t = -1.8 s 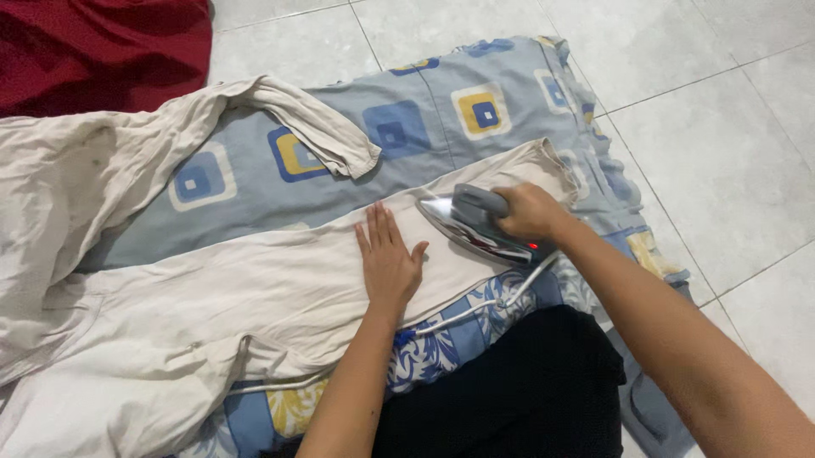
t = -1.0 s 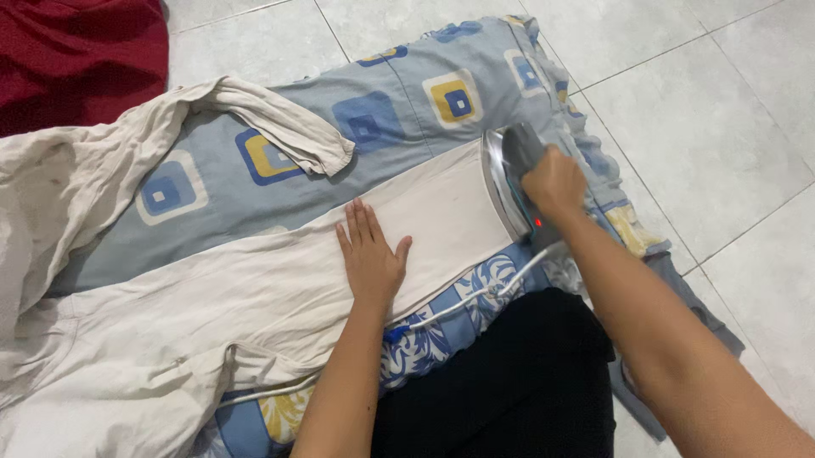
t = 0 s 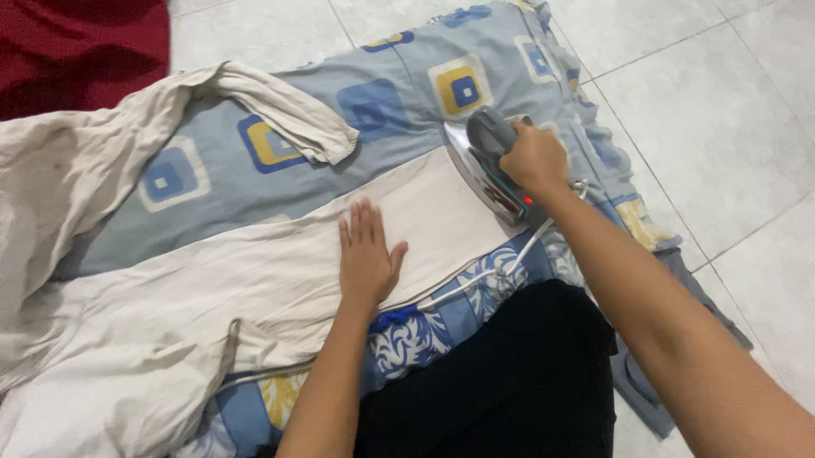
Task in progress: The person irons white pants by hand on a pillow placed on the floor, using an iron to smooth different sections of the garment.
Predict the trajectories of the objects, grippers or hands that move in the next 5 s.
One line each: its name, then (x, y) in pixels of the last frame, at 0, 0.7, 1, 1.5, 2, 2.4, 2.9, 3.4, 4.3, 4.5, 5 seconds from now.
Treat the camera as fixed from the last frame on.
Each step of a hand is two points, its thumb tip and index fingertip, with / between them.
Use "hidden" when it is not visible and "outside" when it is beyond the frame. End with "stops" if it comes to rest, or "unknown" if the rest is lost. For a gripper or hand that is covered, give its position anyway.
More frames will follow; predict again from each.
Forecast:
gray electric iron: (492, 165) (373, 276) (264, 317) (262, 320) (367, 232) stops
white pants: (210, 290) (210, 290) (210, 290) (169, 324) (185, 305) (190, 306) (242, 239) (265, 220) (265, 220) (265, 220) (251, 225)
left hand: (402, 241)/(367, 207) (277, 346)/(264, 323) (171, 386)/(215, 375) (89, 419)/outside (118, 283)/(104, 246) (137, 267)/(129, 260) (172, 168)/(175, 165) (239, 232)/(233, 217) (90, 439)/(50, 457) (87, 438)/(82, 434) (48, 288)/(29, 282)
right hand: (512, 156)/(513, 130) (389, 254)/(377, 237) (289, 271)/(269, 248) (269, 284)/(270, 244) (476, 157)/(488, 131) (504, 143)/(525, 134) (617, 85)/(624, 93) (430, 139)/(429, 122) (247, 438)/(213, 417) (260, 422)/(229, 423) (211, 424)/(200, 419)

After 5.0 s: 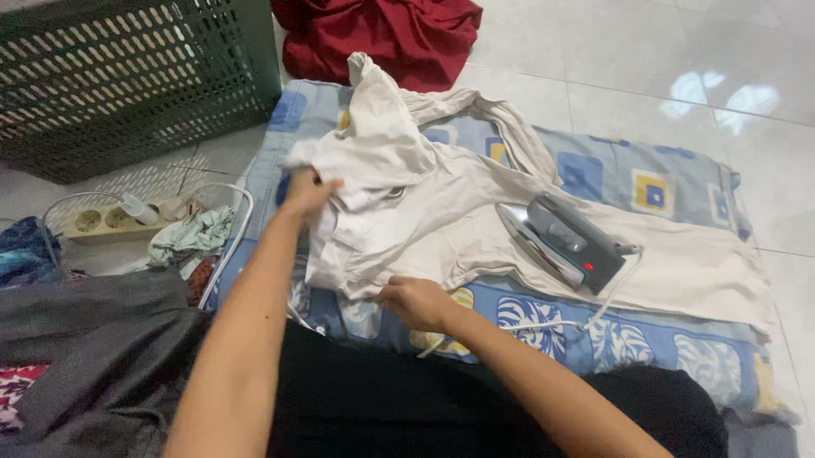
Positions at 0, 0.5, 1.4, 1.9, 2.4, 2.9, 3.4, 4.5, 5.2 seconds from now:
gray electric iron: (564, 244) (564, 244) (564, 244) (555, 246) (523, 285) (493, 275) (450, 260) (396, 248) (403, 234)
white pants: (458, 214) (461, 216) (456, 221) (450, 229) (455, 226) (454, 225) (459, 220) (457, 217) (464, 214)
left hand: (334, 185)/(323, 177) (335, 197)/(325, 221) (332, 205)/(330, 199) (335, 215)/(311, 212) (316, 237)/(303, 240) (306, 237)/(298, 245) (307, 235)/(300, 244) (320, 230)/(311, 241) (318, 226)/(312, 238)
right hand: (387, 310)/(380, 305) (363, 289)/(354, 271) (354, 315)/(338, 298) (519, 234)/(532, 206) (537, 279)/(535, 265) (502, 272)/(496, 263) (449, 255)/(451, 247) (409, 228)/(413, 219) (414, 221)/(421, 214)

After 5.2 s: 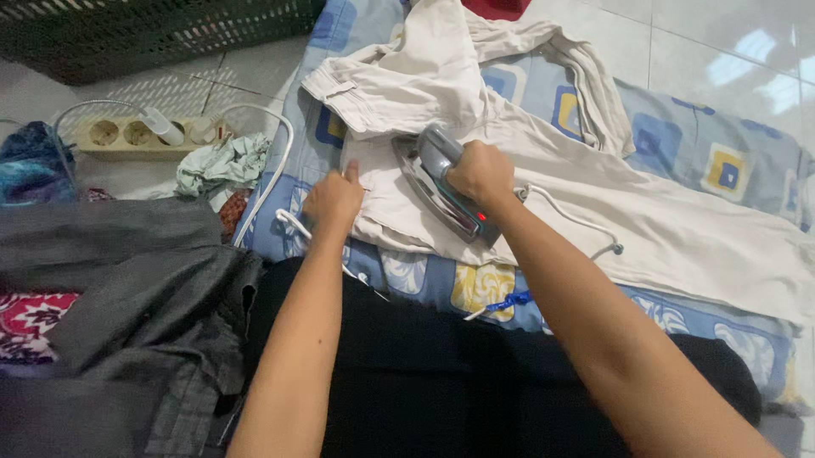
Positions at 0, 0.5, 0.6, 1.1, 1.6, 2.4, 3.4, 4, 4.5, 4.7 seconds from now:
gray electric iron: (447, 184) (451, 228) (441, 226) (440, 225) (534, 244) (551, 228) (535, 151) (597, 212) (635, 223) (612, 259)
white pants: (512, 172) (495, 174) (495, 176) stops
left hand: (351, 163)/(342, 175) (332, 176)/(318, 189) (332, 177)/(318, 188) (336, 184)/(323, 183) (437, 263)/(439, 244) (461, 204)/(453, 177) (445, 168)/(443, 133) (503, 185)/(494, 156) (508, 177)/(507, 140) (481, 218)/(484, 182)
right hand: (459, 172)/(466, 165) (468, 224)/(460, 207) (454, 220)/(451, 207) (454, 219)/(452, 208) (541, 242)/(543, 229) (560, 220)/(560, 206) (549, 144)/(551, 136) (614, 202)/(623, 199) (662, 215)/(669, 203) (634, 255)/(626, 241)

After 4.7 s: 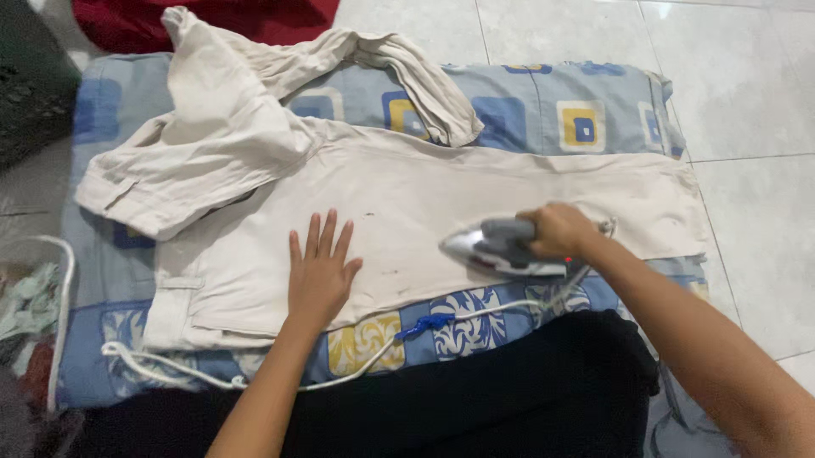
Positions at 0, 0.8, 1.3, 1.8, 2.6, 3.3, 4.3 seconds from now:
gray electric iron: (509, 249) (465, 273) (573, 228) (557, 231) (436, 268) (409, 265) (741, 282)
left hand: (360, 259)/(348, 220) (341, 241)/(336, 216) (513, 295)/(517, 293) (481, 258)/(482, 246) (305, 238)/(286, 204) (261, 266)/(223, 235) (475, 315)/(480, 289)
right hand: (528, 240)/(518, 225) (488, 276)/(475, 254) (598, 219)/(601, 203) (576, 228)/(578, 213) (459, 255)/(442, 238) (421, 260)/(417, 247) (729, 279)/(767, 272)

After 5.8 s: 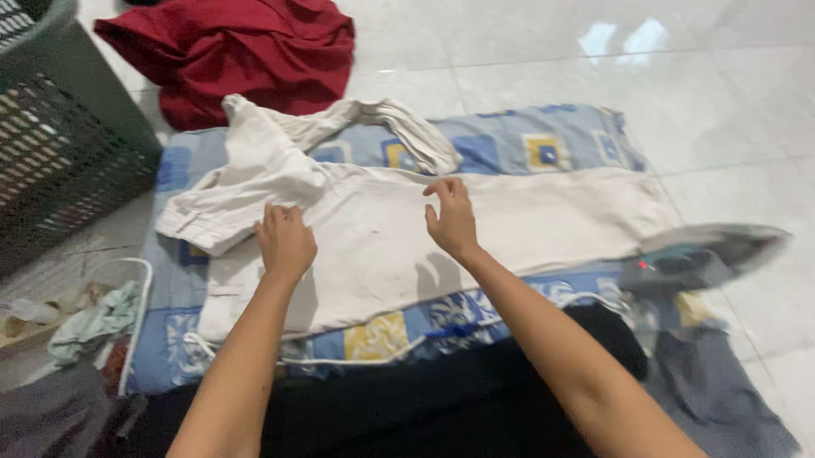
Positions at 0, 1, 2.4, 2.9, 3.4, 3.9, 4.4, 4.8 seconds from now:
white pants: (372, 232) (364, 230) (423, 237) (419, 237) (416, 236) (416, 237) (415, 236) (408, 239)
left hand: (312, 232)/(298, 212) (233, 198)/(224, 191) (307, 260)/(281, 213) (246, 261)/(231, 231) (296, 255)/(305, 248) (323, 226)/(334, 227) (336, 217)/(347, 210) (248, 260)/(261, 273)
right hand: (429, 208)/(430, 191) (483, 121)/(487, 113) (330, 239)/(328, 220) (301, 263)/(325, 252) (316, 245)/(321, 240) (290, 259)/(294, 252) (292, 259)/(297, 252) (298, 302)/(296, 280)

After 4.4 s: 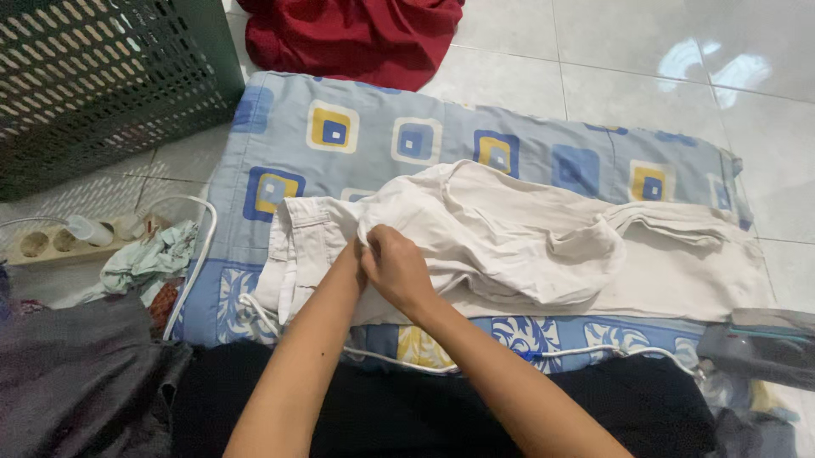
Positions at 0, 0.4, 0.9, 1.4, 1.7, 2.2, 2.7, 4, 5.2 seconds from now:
gray electric iron: (764, 346) (764, 346) (764, 346) (764, 346) (764, 346) (764, 346) (764, 346) (764, 346) outside
white pants: (490, 247) (486, 254) (492, 256) (489, 257) (478, 244) (475, 239) (479, 242) (485, 252) (485, 252)
left hand: (404, 205)/(417, 201) (311, 236)/(320, 250) (279, 216)/(307, 239) (304, 220)/(312, 209) (293, 191)/(297, 203) (281, 212)/(285, 239) (259, 239)/(253, 253) (378, 248)/(359, 213) (517, 299)/(516, 260)
right hand: (367, 251)/(373, 244) (364, 297)/(367, 275) (356, 284)/(361, 284) (444, 187)/(457, 192) (451, 155)/(455, 179) (438, 197)/(454, 171) (459, 280)/(411, 258) (431, 241)/(432, 205) (759, 308)/outside

